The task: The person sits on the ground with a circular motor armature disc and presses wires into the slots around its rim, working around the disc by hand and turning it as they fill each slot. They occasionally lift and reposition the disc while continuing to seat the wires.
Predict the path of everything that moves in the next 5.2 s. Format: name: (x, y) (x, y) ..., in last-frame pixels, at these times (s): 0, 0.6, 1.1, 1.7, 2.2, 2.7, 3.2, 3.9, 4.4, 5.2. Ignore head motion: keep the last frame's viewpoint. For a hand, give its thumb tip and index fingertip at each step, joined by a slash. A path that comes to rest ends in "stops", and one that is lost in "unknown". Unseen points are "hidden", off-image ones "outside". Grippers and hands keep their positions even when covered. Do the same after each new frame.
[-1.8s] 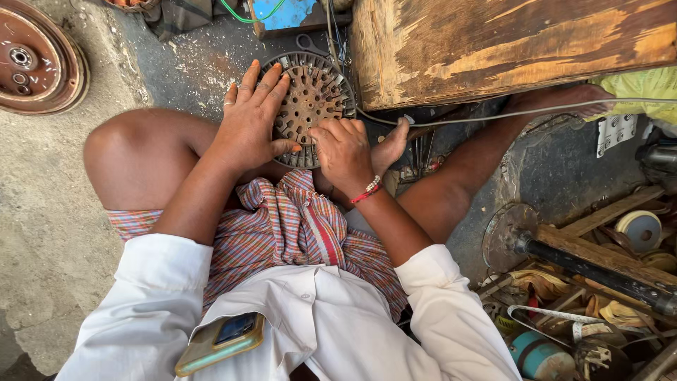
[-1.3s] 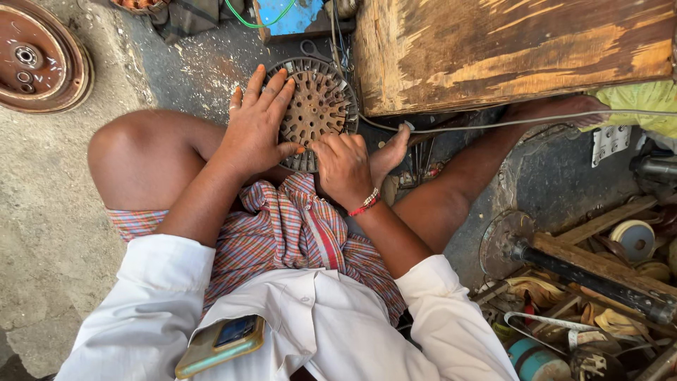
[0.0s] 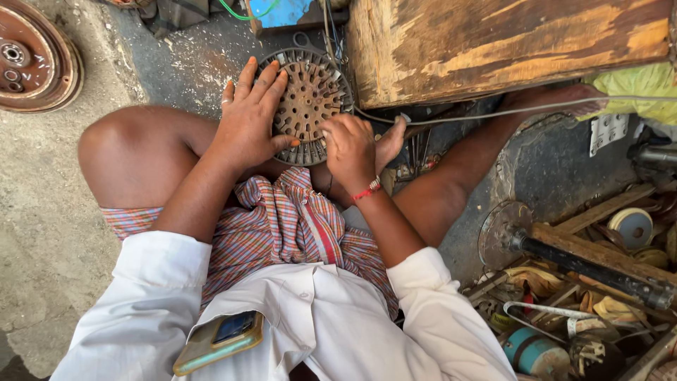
left hand: (293, 148)/(281, 73) (298, 147)/(282, 73) (297, 147)/(281, 74) (298, 148)/(281, 73) (298, 147)/(281, 74) (296, 147)/(280, 72) (298, 146)/(281, 71) (287, 144)/(281, 73) (283, 141)/(281, 73) (282, 137)/(283, 72)
right hand: (326, 133)/(321, 127) (321, 132)/(312, 121) (323, 133)/(314, 121) (319, 131)/(312, 121) (320, 132)/(311, 120) (324, 135)/(315, 124) (319, 136)/(314, 124) (306, 130)/(302, 122) (300, 130)/(295, 121) (304, 128)/(297, 118)

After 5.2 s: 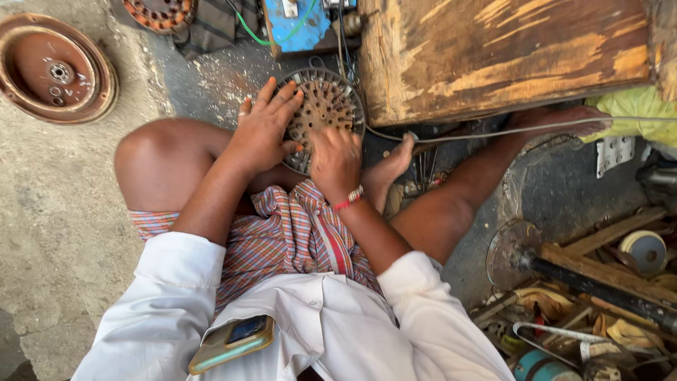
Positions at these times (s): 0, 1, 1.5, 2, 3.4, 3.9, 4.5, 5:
left hand: (296, 151)/(299, 91) (295, 147)/(300, 92) (294, 144)/(300, 91) (291, 139)/(300, 92) (292, 124)/(304, 89) stops
right hand: (317, 143)/(311, 133) (323, 152)/(316, 145) (313, 143)/(307, 138) (313, 146)/(307, 137) (296, 141)/(293, 133) (307, 136)/(304, 128) (306, 133)/(304, 126) (300, 134)/(297, 127)

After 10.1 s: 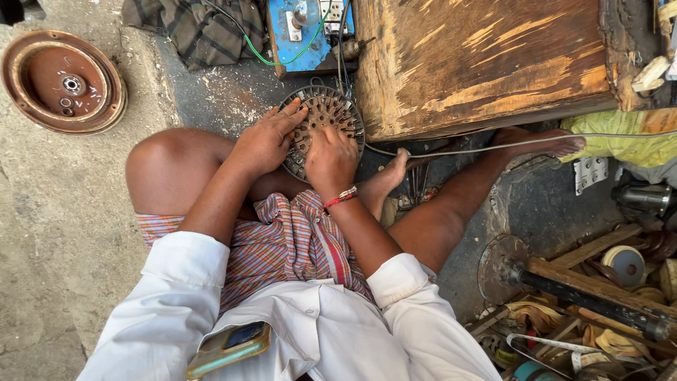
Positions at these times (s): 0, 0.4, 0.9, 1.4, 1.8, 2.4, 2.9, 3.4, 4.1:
left hand: (292, 136)/(310, 105) (290, 136)/(308, 107) (283, 133)/(299, 108) (279, 108)/(279, 85) (272, 106)/(253, 75) (309, 195)/(304, 198) (326, 201)/(319, 199) (306, 118)/(300, 89) (303, 157)/(297, 96)
right hand: (309, 139)/(305, 130) (309, 141)/(307, 133) (373, 166)/(373, 162) (393, 168)/(394, 166) (387, 167)/(389, 165) (389, 166)/(389, 165) (356, 150)/(356, 144) (340, 152)/(338, 147) (328, 150)/(325, 142)

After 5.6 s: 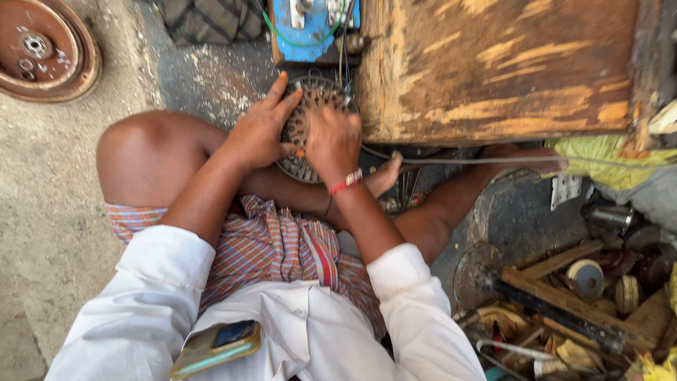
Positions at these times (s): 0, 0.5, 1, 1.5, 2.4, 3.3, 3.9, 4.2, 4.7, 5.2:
right hand: (313, 123)/(309, 115) (315, 119)/(308, 113) (312, 125)/(308, 119) (312, 136)/(308, 130) (307, 124)/(306, 117) (307, 120)/(299, 111) (308, 119)/(301, 115) stops

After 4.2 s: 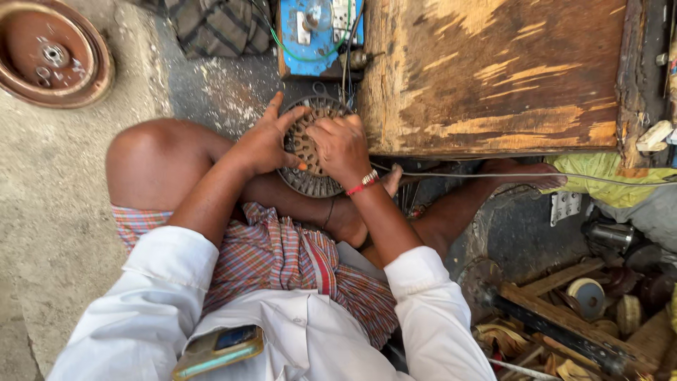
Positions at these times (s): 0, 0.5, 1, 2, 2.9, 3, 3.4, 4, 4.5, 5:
right hand: (313, 130)/(304, 125) (311, 127)/(306, 126) (310, 131)/(305, 129) (313, 126)/(304, 123) (317, 131)/(307, 128) (318, 128)/(307, 124) (314, 132)/(306, 129) (310, 134)/(307, 129) (307, 142)/(302, 137) (305, 145)/(302, 141)

